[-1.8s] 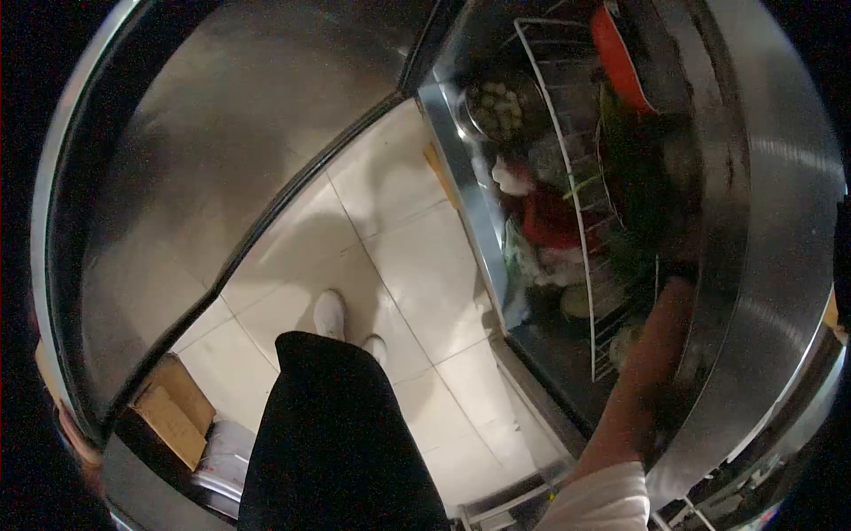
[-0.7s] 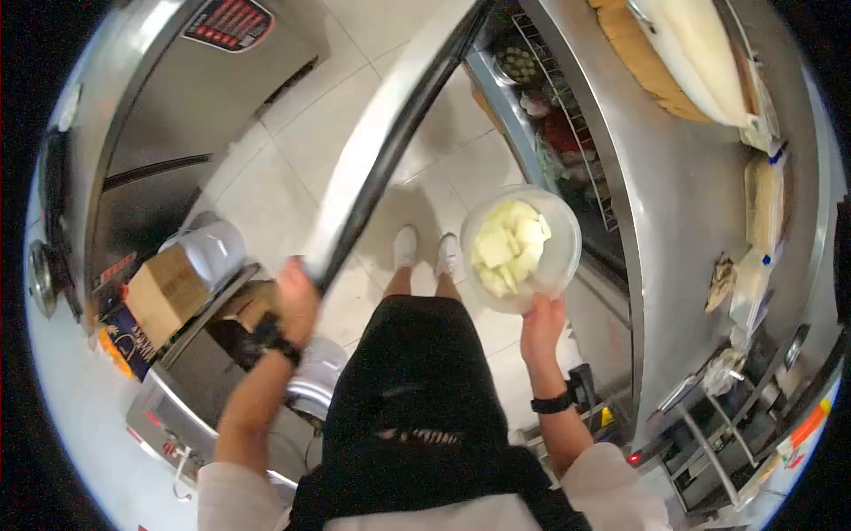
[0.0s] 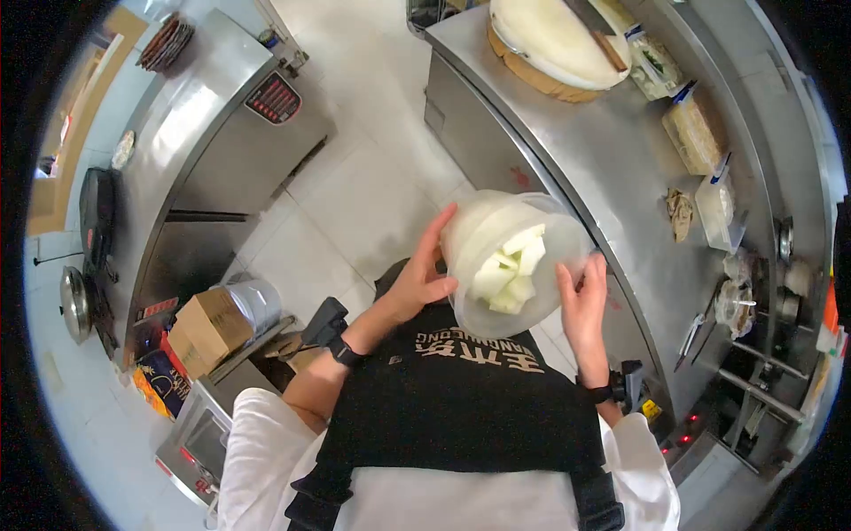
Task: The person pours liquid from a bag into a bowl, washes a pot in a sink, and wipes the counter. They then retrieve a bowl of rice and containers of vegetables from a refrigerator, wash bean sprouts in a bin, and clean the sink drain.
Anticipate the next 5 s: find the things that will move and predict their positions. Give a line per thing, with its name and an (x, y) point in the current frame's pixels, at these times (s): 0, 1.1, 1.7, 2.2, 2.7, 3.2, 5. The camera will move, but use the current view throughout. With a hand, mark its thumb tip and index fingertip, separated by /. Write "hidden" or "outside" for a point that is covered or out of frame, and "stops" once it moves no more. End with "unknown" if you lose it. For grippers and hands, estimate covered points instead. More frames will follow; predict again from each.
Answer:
stainless steel refrigerator door: (485, 153) (485, 153) (485, 153) (520, 162) (484, 169) (365, 228) (429, 167)
round plastic tub of pale vegetable slices: (519, 269) (682, 269) (563, 290) (576, 331) (578, 305) (519, 201) hidden
round plastic tub of enoki mushrooms: (481, 228) (541, 229) (544, 265) (560, 320) (562, 300) (506, 203) hidden
left hand: (457, 282)/(454, 208) (481, 241)/(488, 202) (535, 285)/(528, 249) (582, 233)/(578, 218) (525, 275)/(522, 273) (314, 277)/(311, 275) (390, 290)/(383, 286)
right hand: (571, 269)/(575, 259) (700, 297)/(699, 288) (588, 311)/(584, 297) (588, 348)/(590, 331) (586, 313)/(585, 303) (523, 222)/(525, 215) (499, 283)/(495, 278)

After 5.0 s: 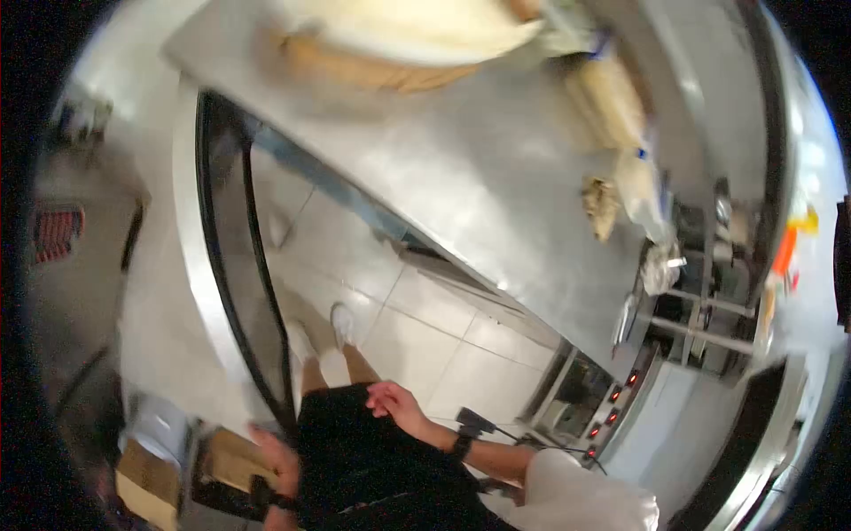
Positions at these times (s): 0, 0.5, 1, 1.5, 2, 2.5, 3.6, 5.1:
stainless steel refrigerator door: (233, 252) (407, 253) hidden hidden hidden hidden hidden hidden
crumpled beige rag: (600, 207) (600, 207) (606, 208) (644, 268) (637, 266) stops
large clear bin of bean sprouts: (608, 100) (608, 100) (608, 100) (608, 100) (608, 100) (608, 100) (617, 94) (590, 169)
left hand: (263, 426)/(254, 419) (355, 386)/(358, 383) (577, 304)/(569, 302) (580, 255)/(576, 255) unknown
right hand: (379, 394)/(371, 388) (544, 347)/(545, 336) (604, 234)/(608, 218) (643, 265)/(658, 259) (656, 221)/(661, 217) (661, 231)/(664, 229) (643, 151)/(644, 148) (597, 268)/(596, 262)

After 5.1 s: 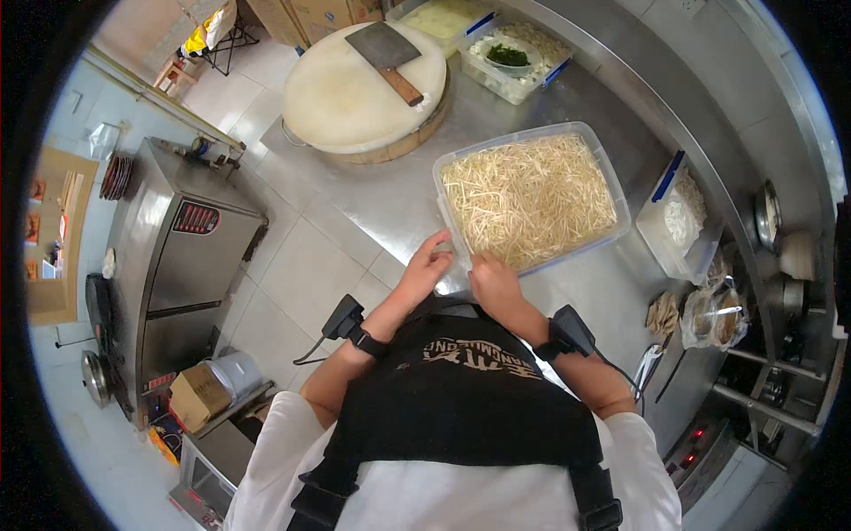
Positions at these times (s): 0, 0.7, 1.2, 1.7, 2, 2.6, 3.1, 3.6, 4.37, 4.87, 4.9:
large clear bin of bean sprouts: (531, 198) (523, 204) (523, 204) (523, 204) (523, 204) (523, 204) (523, 204) (523, 204) (525, 202) (496, 224) (487, 234)
left hand: (450, 258)/(449, 232) (487, 206)/(463, 178) (493, 196)/(462, 179) (512, 198)/(483, 178) (521, 198)/(487, 177) (506, 208)/(479, 172) (503, 222)/(514, 206) (461, 216)/(464, 202) (442, 212)/(448, 226) (405, 262)/(416, 271) (396, 274)/(409, 282)
right hand: (476, 274)/(477, 269) (591, 206)/(599, 182) (558, 186)/(574, 162) (553, 192)/(565, 167) (558, 193)/(571, 171) (542, 211)/(556, 173) (591, 195)/(587, 186) (606, 173)/(607, 164) (600, 173)/(598, 169) (583, 167)/(577, 161) (577, 172)/(571, 165)

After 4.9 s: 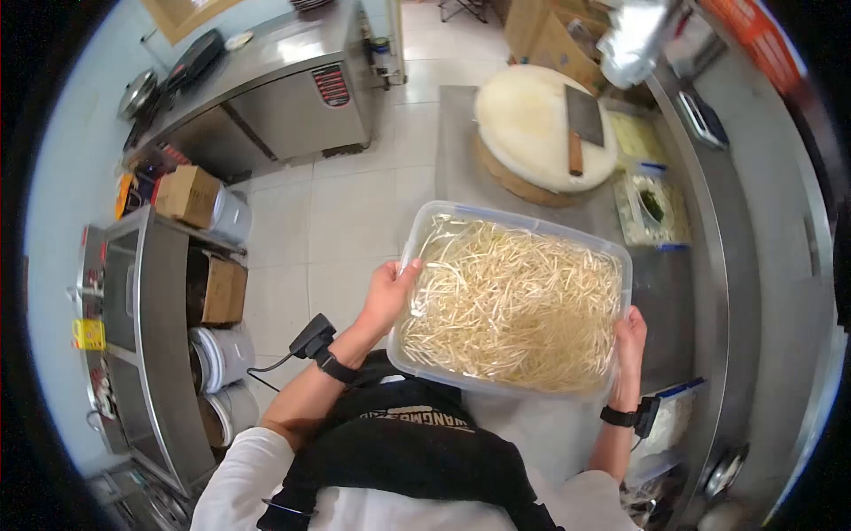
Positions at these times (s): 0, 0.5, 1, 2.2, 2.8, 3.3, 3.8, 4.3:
large clear bin of bean sprouts: (512, 303) (336, 290) (205, 343) (202, 390) stops
left hand: (423, 260)/(424, 277) (229, 317)/(243, 328) (206, 448)/(217, 444) (225, 464)/(234, 461) (226, 458)/(233, 460) (238, 455)/(233, 459) stops
right hand: (617, 321)/(617, 312) (449, 222)/(449, 218) (221, 234)/(216, 229) (153, 329)/(152, 330) (152, 332)/(151, 333) (152, 333)/(153, 333) (150, 376)/(135, 381) (158, 378)/(143, 383)

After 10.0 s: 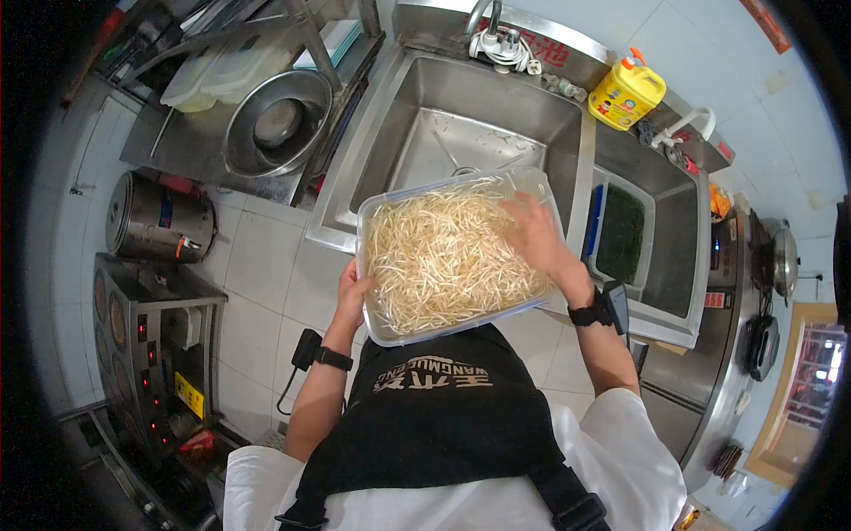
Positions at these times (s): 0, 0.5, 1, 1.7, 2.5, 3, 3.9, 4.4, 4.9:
large clear bin of bean sprouts: (459, 256) (458, 257) (459, 257) (461, 255) (459, 235) (465, 223) (463, 225) (465, 221) (467, 218)
left hand: (373, 283)/(374, 256) (375, 283)/(376, 258) (374, 281)/(376, 260) (368, 282)/(364, 266) (369, 258)/(365, 241) (379, 245)/(382, 221) stops
right hand: (505, 235)/(506, 201) (492, 204)/(494, 182) (475, 220)/(478, 198) (479, 239)/(483, 209) (470, 200)/(472, 189) (470, 198)/(480, 174) (501, 185)/(511, 171) (477, 197)/(483, 186) (476, 197)/(480, 183)

